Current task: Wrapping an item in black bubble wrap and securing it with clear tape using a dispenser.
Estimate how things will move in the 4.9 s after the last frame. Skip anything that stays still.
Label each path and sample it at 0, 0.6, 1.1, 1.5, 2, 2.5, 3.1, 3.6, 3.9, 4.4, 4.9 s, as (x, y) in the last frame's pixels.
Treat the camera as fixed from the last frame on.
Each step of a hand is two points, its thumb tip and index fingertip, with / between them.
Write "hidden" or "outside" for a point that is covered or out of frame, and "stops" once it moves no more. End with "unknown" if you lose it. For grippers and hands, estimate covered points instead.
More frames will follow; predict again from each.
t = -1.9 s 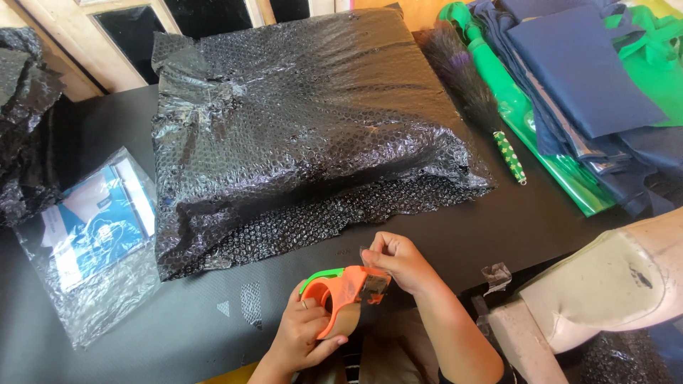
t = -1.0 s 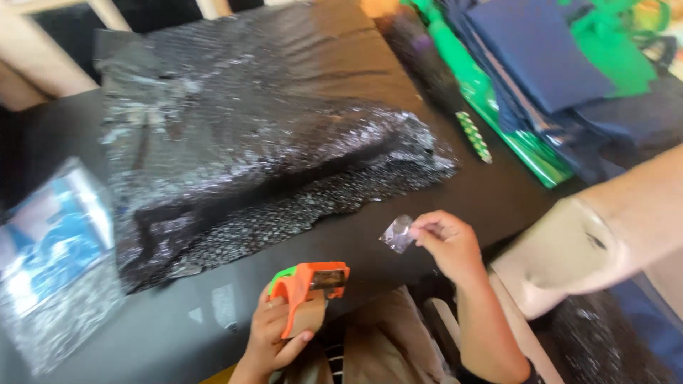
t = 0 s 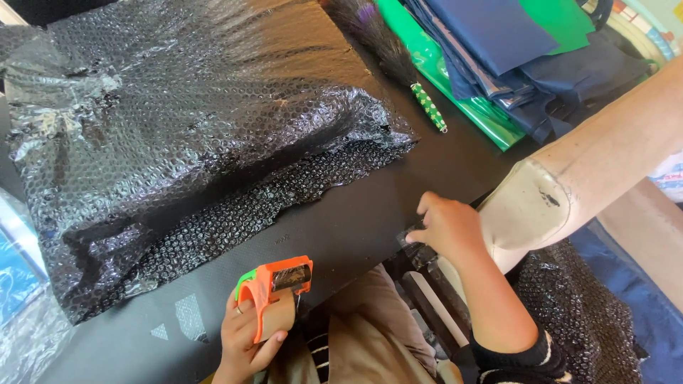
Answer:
clear tape strip: hidden hidden hidden hidden hidden hidden (307, 279) (308, 226) (302, 237) (374, 255) (387, 269)
left hand: (281, 329)/(269, 329) (286, 328)/(275, 320) (284, 328)/(275, 321) (283, 332)/(271, 317) (287, 327)/(278, 312) (280, 326)/(273, 316) (279, 335)/(259, 331) (280, 322)/(259, 328) (275, 332)/(260, 336) (269, 333)/(256, 339) (273, 332)/(255, 340)
right hand: (409, 237)/(423, 222) (296, 281)/(308, 248) (279, 282)/(295, 251) (272, 276)/(285, 278) (288, 281)/(299, 283) (276, 310)/(302, 311) (318, 262)/(353, 267) (302, 213)/(319, 210) (304, 225)/(317, 224) (371, 251)/(384, 242) (379, 263)/(392, 257)

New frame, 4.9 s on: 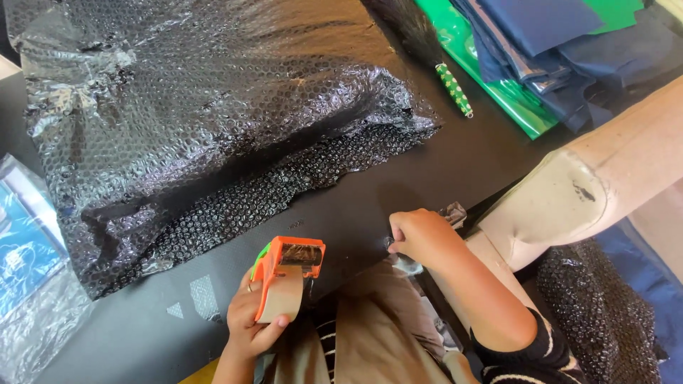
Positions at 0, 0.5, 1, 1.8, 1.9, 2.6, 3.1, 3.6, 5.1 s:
clear tape strip: hidden hidden hidden hidden hidden hidden (334, 228) (324, 231) (366, 268)
left hand: (285, 314)/(266, 321) (286, 312)/(274, 314) (289, 315)/(280, 316) (306, 313)/(292, 307) (304, 311)/(293, 303) (305, 327)/(289, 316) (294, 323)/(276, 322) (296, 319)/(279, 322) (291, 330)/(277, 333)
right hand: (393, 250)/(407, 244) (362, 228)/(378, 215) (289, 262)/(306, 231) (310, 277)/(309, 265) (303, 291)/(308, 280) (314, 306)/(353, 309) (342, 217)/(369, 216) (312, 219)/(335, 216) (368, 264)/(375, 249)

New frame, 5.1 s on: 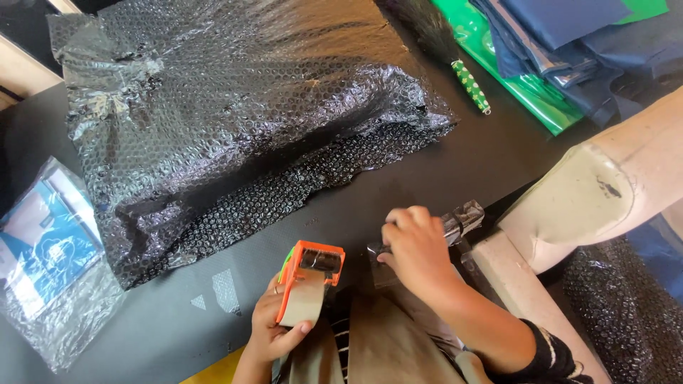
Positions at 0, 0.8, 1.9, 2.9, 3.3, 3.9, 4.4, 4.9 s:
orange and green tape dispenser: (307, 279) (310, 280) (290, 272) (286, 274) (289, 274) (279, 280) (279, 278) (289, 273)
clear tape strip: hidden hidden hidden (324, 221) (321, 226) (342, 267) (347, 281) (330, 274)
left hand: (307, 320)/(294, 323) (329, 321)/(309, 319) (307, 310)/(282, 309) (278, 318)/(264, 314) (283, 312)/(261, 313) (263, 315)/(263, 312) (265, 314)/(262, 311) (294, 318)/(284, 297)
right hand: (383, 260)/(390, 244) (332, 265)/(340, 261) (306, 280)/(323, 269) (336, 202)/(352, 204) (321, 212)/(335, 209) (340, 254)/(350, 245) (348, 280)/(354, 262) (313, 253)/(324, 232)

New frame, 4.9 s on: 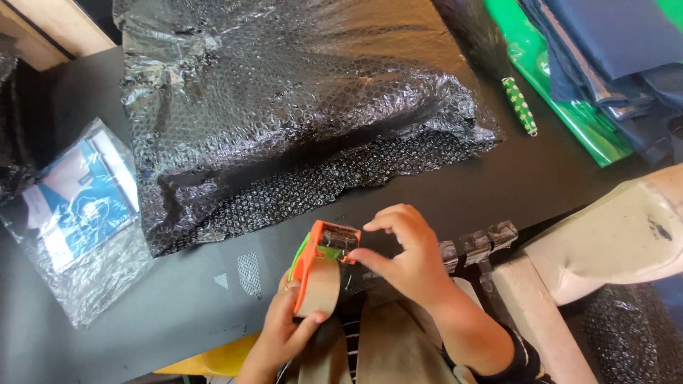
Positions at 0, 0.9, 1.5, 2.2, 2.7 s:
orange and green tape dispenser: (321, 267) (328, 276) (332, 281) stops
left hand: (322, 312)/(313, 289) (344, 320)/(317, 317) (331, 327)/(309, 323) (314, 320)/(291, 318) (315, 318)/(298, 318)
right hand: (355, 250)/(369, 231) (359, 263)/(370, 269) (350, 293)/(375, 295) (369, 219)/(384, 221) (351, 238)/(367, 238)

